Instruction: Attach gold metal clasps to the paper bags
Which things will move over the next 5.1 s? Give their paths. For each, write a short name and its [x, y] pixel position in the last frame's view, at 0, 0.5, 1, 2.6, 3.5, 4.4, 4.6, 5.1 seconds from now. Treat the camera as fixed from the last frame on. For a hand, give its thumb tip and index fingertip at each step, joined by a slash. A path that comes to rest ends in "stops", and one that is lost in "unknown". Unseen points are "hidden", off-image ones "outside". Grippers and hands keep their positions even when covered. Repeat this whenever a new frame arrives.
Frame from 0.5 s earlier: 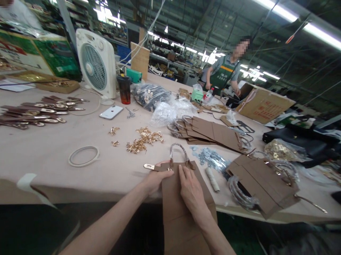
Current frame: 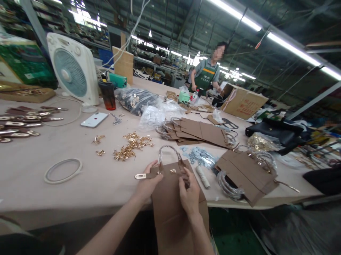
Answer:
brown bag panel with handle and straps: [175, 212] [169, 201] [175, 188] [180, 217] [178, 218] [180, 215] [180, 216] [178, 217]
gold metal clasp: hidden hidden [132, 148] [192, 178] hidden [189, 179] [189, 183] [186, 179]
left hand: [162, 174]/[157, 161] [156, 181]/[157, 173] [157, 184]/[157, 175] [161, 181]/[161, 170] [182, 167]/[183, 165] [193, 170]/[195, 168] [192, 171]/[187, 163] [190, 172]/[184, 161]
right hand: [182, 178]/[183, 169] [174, 167]/[177, 159] [130, 151]/[129, 149] [195, 183]/[193, 182] [196, 180]/[194, 180] [191, 182]/[187, 179] [191, 183]/[189, 182] [188, 180]/[186, 181]

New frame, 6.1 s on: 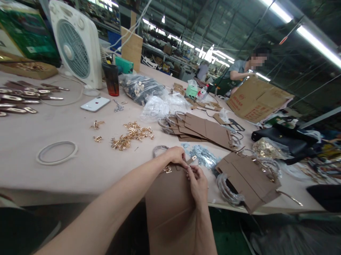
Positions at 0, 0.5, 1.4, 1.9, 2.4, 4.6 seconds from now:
brown bag panel with handle and straps: [170, 211] [170, 211] [168, 209] [168, 208] [168, 208] [169, 220]
gold metal clasp: [189, 167] [185, 166] [183, 162] [183, 161] [181, 162] hidden
left hand: [187, 169]/[183, 161] [186, 167]/[182, 163] [186, 164]/[182, 161] [185, 164]/[182, 161] [186, 164]/[182, 161] [146, 186]/[150, 170]
right hand: [190, 169]/[189, 166] [188, 169]/[186, 165] [185, 164]/[184, 163] [184, 164]/[183, 163] [182, 164]/[180, 163] [186, 165]/[184, 160]

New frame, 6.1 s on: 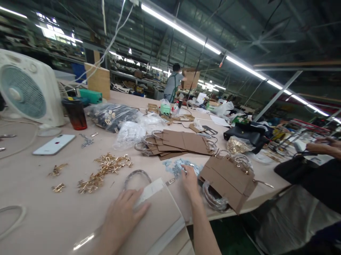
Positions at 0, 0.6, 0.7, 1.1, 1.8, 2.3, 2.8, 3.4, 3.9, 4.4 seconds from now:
brown bag panel with handle and straps: [157, 223] [153, 251] [153, 250] [151, 249] outside [148, 253] [153, 238] [152, 236] [153, 248] [153, 251]
small silver backing plate: hidden [178, 170] [179, 171] [178, 171] [140, 201] [141, 199] [142, 200] [142, 200] [142, 200] hidden
small silver backing plate: hidden hidden hidden hidden hidden hidden hidden [168, 171] [166, 172] [164, 187]
left hand: [144, 203]/[142, 190] [146, 208]/[140, 194] [146, 208]/[141, 193] [145, 208]/[140, 193] [145, 206]/[140, 194] [144, 206]/[140, 194] [145, 204]/[141, 191] [144, 206]/[141, 192] [144, 206]/[141, 191] [163, 200]/[156, 190]
right hand: [183, 171]/[180, 166] [177, 170]/[179, 171] [177, 170]/[179, 170] [176, 170]/[176, 169] [142, 198]/[141, 200] [143, 199]/[141, 201] [185, 172]/[183, 171] [168, 171]/[168, 172] [168, 171]/[168, 172] [166, 183]/[167, 181]

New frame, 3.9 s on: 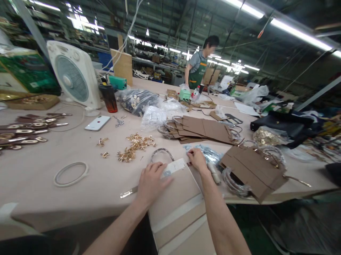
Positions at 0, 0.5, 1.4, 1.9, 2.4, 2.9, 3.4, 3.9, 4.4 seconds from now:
small silver backing plate: [188, 154] [187, 166] [184, 166] [183, 167] [181, 169] [181, 169] [179, 167] [182, 169] [182, 169]
left hand: [170, 178]/[167, 166] [186, 176]/[179, 167] [183, 171]/[180, 170] [185, 173]/[180, 168] [186, 174]/[178, 168] [188, 173]/[178, 168] [184, 174]/[178, 168] [185, 177]/[179, 168] [185, 177]/[179, 169]
right hand: [189, 154]/[189, 154] [189, 163]/[189, 161] [187, 166]/[185, 164] [187, 166]/[185, 164] [182, 169]/[179, 166] [183, 169]/[181, 167] [181, 168]/[179, 167] [193, 154]/[192, 151] [190, 154]/[189, 152]

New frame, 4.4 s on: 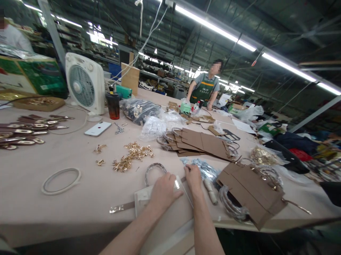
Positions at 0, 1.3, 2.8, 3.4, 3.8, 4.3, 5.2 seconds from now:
brown bag panel with handle and straps: [170, 223] [166, 243] [161, 248] [164, 240] [169, 235] [170, 234] [166, 233]
small silver backing plate: hidden [196, 172] [142, 199] [147, 196] stops
tape-wrapped hand tool: [210, 191] [210, 191] [210, 191] [210, 191] [211, 184] [213, 186] [188, 185]
left hand: [181, 193]/[175, 183] [146, 207]/[145, 197] [148, 205]/[143, 197] [147, 205]/[144, 196] [148, 203]/[144, 194] [180, 204]/[181, 188] [180, 198]/[179, 186]
right hand: [187, 167]/[186, 165] [198, 165]/[198, 165] [143, 198]/[141, 199] [154, 194]/[154, 187] [206, 181]/[209, 176] [212, 186]/[214, 180] [199, 176]/[193, 184]

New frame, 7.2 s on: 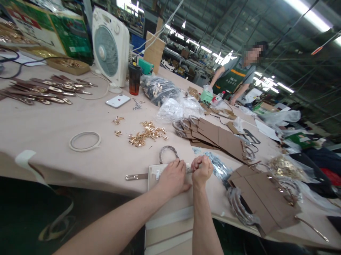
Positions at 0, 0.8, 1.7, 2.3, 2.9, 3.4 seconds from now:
tape-wrapped hand tool: [195, 168] [196, 170] [198, 178] [183, 176] [176, 172] [174, 168]
left hand: [190, 186]/[186, 167] [191, 186]/[187, 166] [175, 177]/[177, 173] [171, 175]/[172, 172] [170, 174]/[172, 173] [170, 175]/[172, 167]
right hand: [206, 156]/[200, 165] [208, 160]/[202, 168] [205, 167]/[199, 175] [196, 167]/[189, 175] [189, 164]/[183, 172] [186, 156]/[180, 165]

